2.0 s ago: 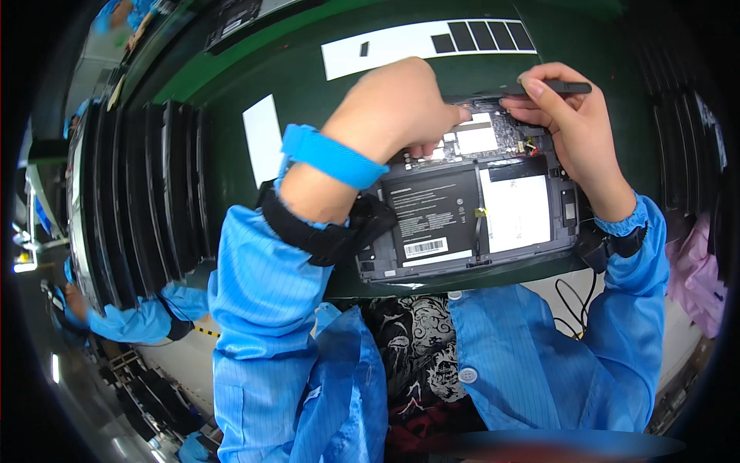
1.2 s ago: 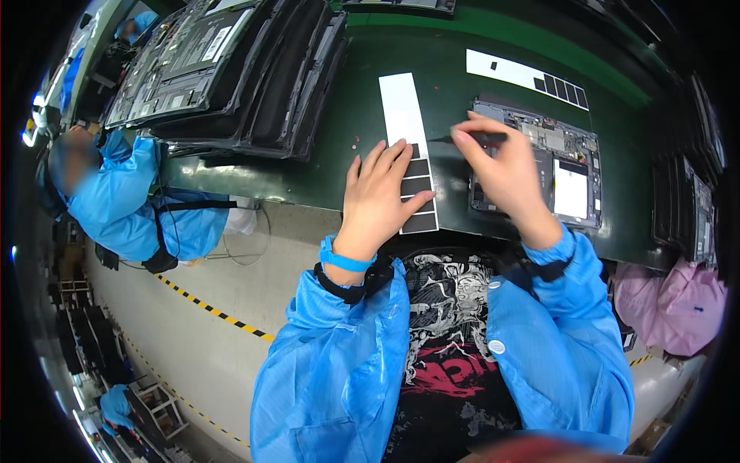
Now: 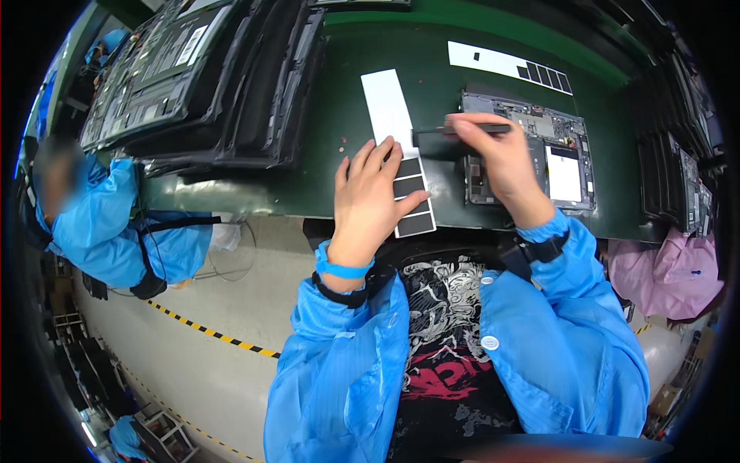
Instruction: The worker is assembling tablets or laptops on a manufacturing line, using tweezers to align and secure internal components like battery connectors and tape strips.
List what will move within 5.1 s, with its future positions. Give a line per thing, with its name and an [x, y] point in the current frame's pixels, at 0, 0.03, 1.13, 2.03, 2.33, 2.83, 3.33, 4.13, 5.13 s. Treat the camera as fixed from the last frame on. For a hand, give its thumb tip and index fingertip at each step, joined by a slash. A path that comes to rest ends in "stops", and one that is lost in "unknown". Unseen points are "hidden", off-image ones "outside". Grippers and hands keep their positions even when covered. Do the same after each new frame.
black tweezers: [468, 130] [488, 128] [545, 118] [542, 116] [541, 117] [543, 114] [542, 139] [447, 145] [595, 129]
small black tape piece: [416, 138] [437, 135] [508, 120] [503, 116] hidden hidden hidden hidden [501, 118]
small black tape piece: hidden hidden hidden hidden hidden hidden [409, 156] [410, 158] [567, 124]
left hand: [421, 193]/[399, 146] [421, 194]/[398, 147] [519, 339]/[551, 315] [526, 285]/[532, 285] [510, 162]/[518, 123] [503, 174]/[511, 128] [397, 154]/[386, 126] [426, 189]/[391, 156] [564, 192]/[570, 157]
right hand: [467, 124]/[460, 117] [482, 120]/[473, 112] [546, 112]/[535, 108] [537, 112]/[528, 106] [536, 114]/[527, 107] [539, 112]/[529, 104] [528, 133]/[521, 124] [432, 144]/[426, 134] [598, 123]/[587, 121]

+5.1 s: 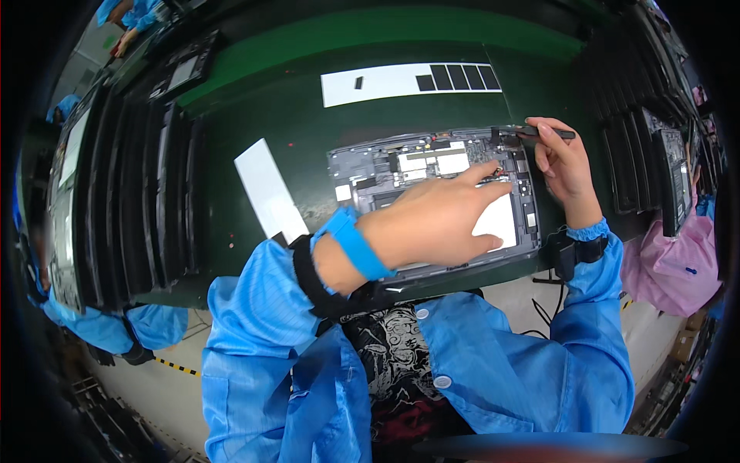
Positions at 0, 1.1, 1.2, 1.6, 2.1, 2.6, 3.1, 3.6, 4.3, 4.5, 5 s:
black tweezers: [539, 132] [527, 151] [527, 152] [530, 147] [561, 133] hidden hidden hidden hidden hidden [474, 54]
open tablet chassis with battery: [437, 203] [437, 203] [437, 203] [437, 203] [437, 203] [441, 185] outside outside [295, 18] stops
open tablet chassis with battery: [67, 191] [67, 191] [67, 191] [67, 191] [67, 191] [67, 191] [67, 191] [84, 186] [365, 150] [417, 202] [430, 204]
small black tape piece: [495, 137] [483, 158] [483, 159] [489, 152] hidden hidden hidden hidden hidden hidden hidden
left hand: [489, 240]/[500, 186] [477, 256]/[495, 211] [479, 257]/[497, 212] [491, 247]/[506, 195] [489, 251]/[510, 186] [387, 284]/[357, 222] [111, 297]/[79, 314] [97, 254]/[62, 298] [348, 268]/[220, 182] [372, 280]/[334, 208] [430, 114]/[406, 84]
right hand: [541, 124]/[527, 121] [531, 143]/[518, 143] [530, 143]/[516, 143] [530, 142]/[516, 140] [551, 121]/[533, 113] [535, 198]/[540, 168] outside [105, 85]/[113, 75] [542, 129]/[545, 109] [525, 211]/[529, 190] [469, 40]/[456, 50]

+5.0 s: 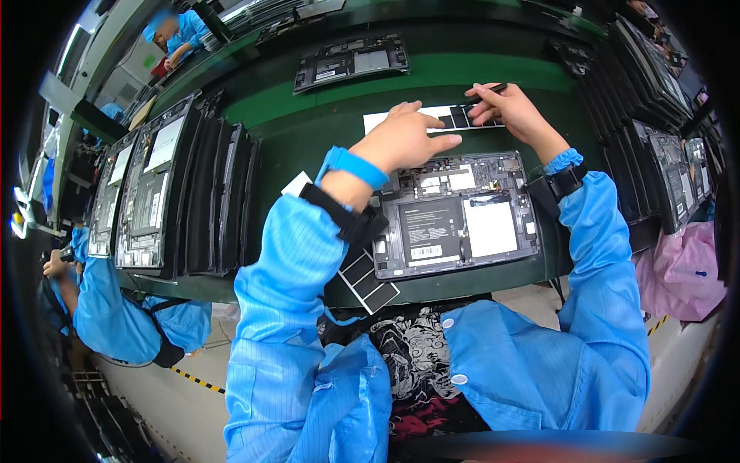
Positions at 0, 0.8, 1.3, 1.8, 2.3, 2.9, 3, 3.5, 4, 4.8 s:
black tweezers: [486, 95] [481, 103] [491, 92] [496, 152] [499, 154] [497, 154] [499, 154] [498, 155] [505, 148] [505, 148]
small black tape piece: hidden [457, 113] [451, 99] [454, 161] [458, 166] [456, 164] [457, 164] [459, 165] hidden hidden
left hand: [452, 146]/[433, 123] [466, 153]/[446, 126] [470, 149]/[450, 124] [447, 170]/[433, 172] [449, 165]/[435, 168] [459, 161]/[440, 168] [458, 162]/[443, 171] [451, 162]/[433, 173] [456, 163]/[435, 172] [454, 160]/[422, 156]
right hand: [481, 83]/[472, 93] [470, 101]/[466, 102] [485, 87]/[478, 84] [496, 143]/[488, 146] [496, 148]/[488, 148] [493, 150]/[486, 148] [494, 150]/[486, 149] [494, 152]/[486, 151] [506, 143]/[496, 140] [504, 141]/[493, 140]

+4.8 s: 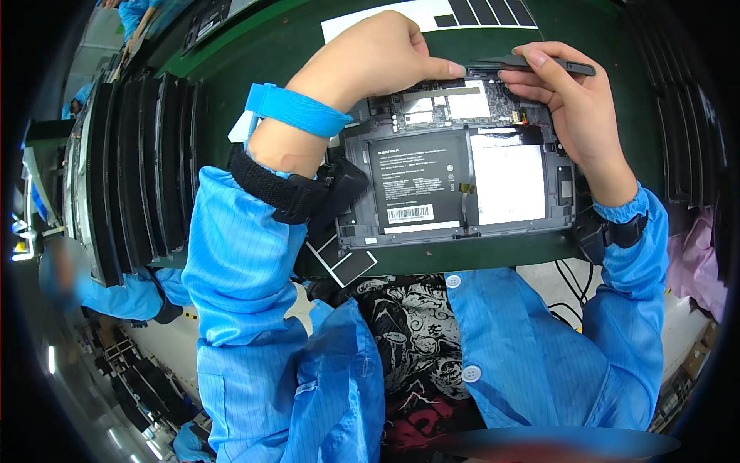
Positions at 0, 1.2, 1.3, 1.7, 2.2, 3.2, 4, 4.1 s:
black tweezers: [538, 64] [334, 179] [334, 174] [338, 170] [483, 100] [472, 85] [467, 75] [464, 75]
small black tape piece: hidden [304, 201] [304, 201] [304, 199] [396, 118] [409, 102] [401, 100] [401, 100]
left hand: [457, 73]/[409, 67] [337, 236]/[289, 194] [339, 238]/[292, 197] [340, 236]/[296, 197] [313, 216]/[283, 181] [392, 219]/[406, 173] [428, 209]/[417, 129] [429, 205]/[414, 126]
right hand: [536, 52]/[518, 49] [318, 184]/[324, 173] [315, 180]/[324, 170] [319, 176]/[319, 161] [471, 88]/[457, 75] [466, 73]/[453, 74] [462, 66]/[446, 64] [461, 66]/[445, 64]

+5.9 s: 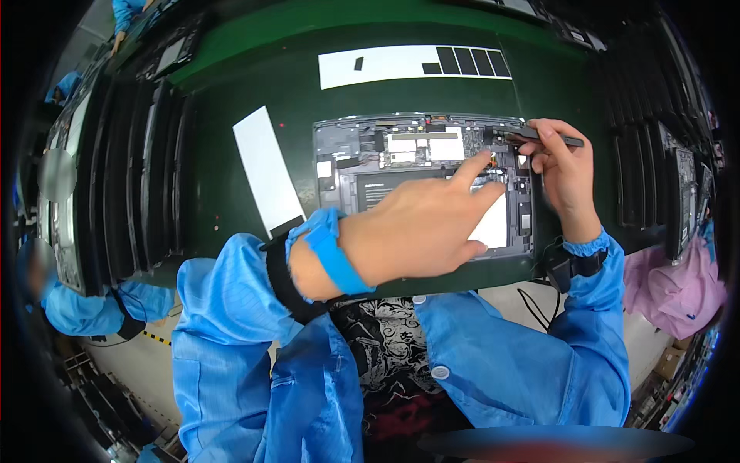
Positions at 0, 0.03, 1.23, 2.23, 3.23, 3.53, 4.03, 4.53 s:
open tablet chassis with battery: [425, 191] [425, 191] [425, 191] [425, 191] [301, 2] [239, 11] [197, 28] [197, 28]
left hand: [471, 245]/[488, 193] [474, 243]/[493, 192] [479, 250]/[494, 188] [505, 236]/[509, 158] [301, 241]/[277, 197] [306, 245]/[284, 206] stops
right hand: [542, 127]/[529, 125] [545, 128]/[532, 126] [537, 138]/[525, 135] [558, 109]/[527, 107] outside outside outside outside

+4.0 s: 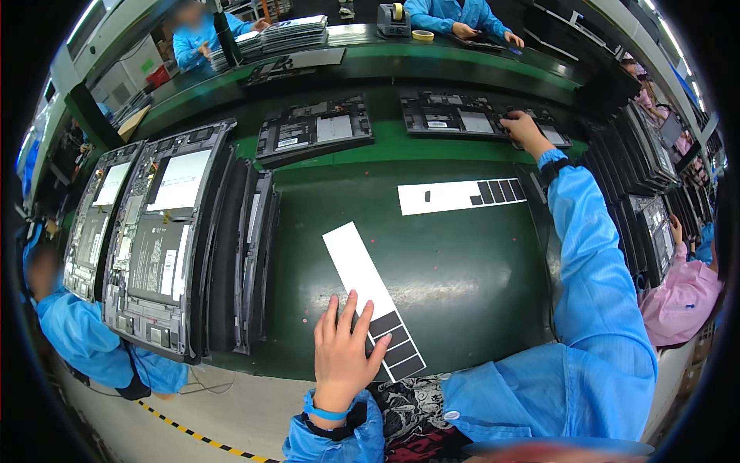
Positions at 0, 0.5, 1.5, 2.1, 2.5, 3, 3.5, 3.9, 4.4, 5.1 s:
black tweezers: hidden hidden hidden hidden [505, 181] [507, 184] [514, 180] [524, 228] [514, 226] [512, 228]
open tablet chassis with battery: [453, 115] [436, 110] [496, 212] [473, 294] stops
small black tape piece: hidden hidden hidden hidden hidden [483, 191] [484, 191] [487, 240] [478, 241] [477, 242]
left hand: [385, 337]/[368, 306] [383, 334]/[368, 304] [366, 330]/[354, 307] [449, 329]/[436, 281] [487, 215]/[469, 196] [493, 228]/[470, 204] [495, 231]/[471, 206] [481, 220]/[452, 233] [477, 233]/[457, 238] [477, 240]/[457, 244]
right hand: [499, 121]/[506, 116] [472, 119]/[487, 114] [574, 196]/[571, 177] [579, 203]/[564, 206] [501, 175]/[499, 182] [504, 179]/[498, 181] [510, 175]/[502, 173] [526, 221]/[515, 218] [521, 222]/[509, 216] [516, 225]/[505, 219]

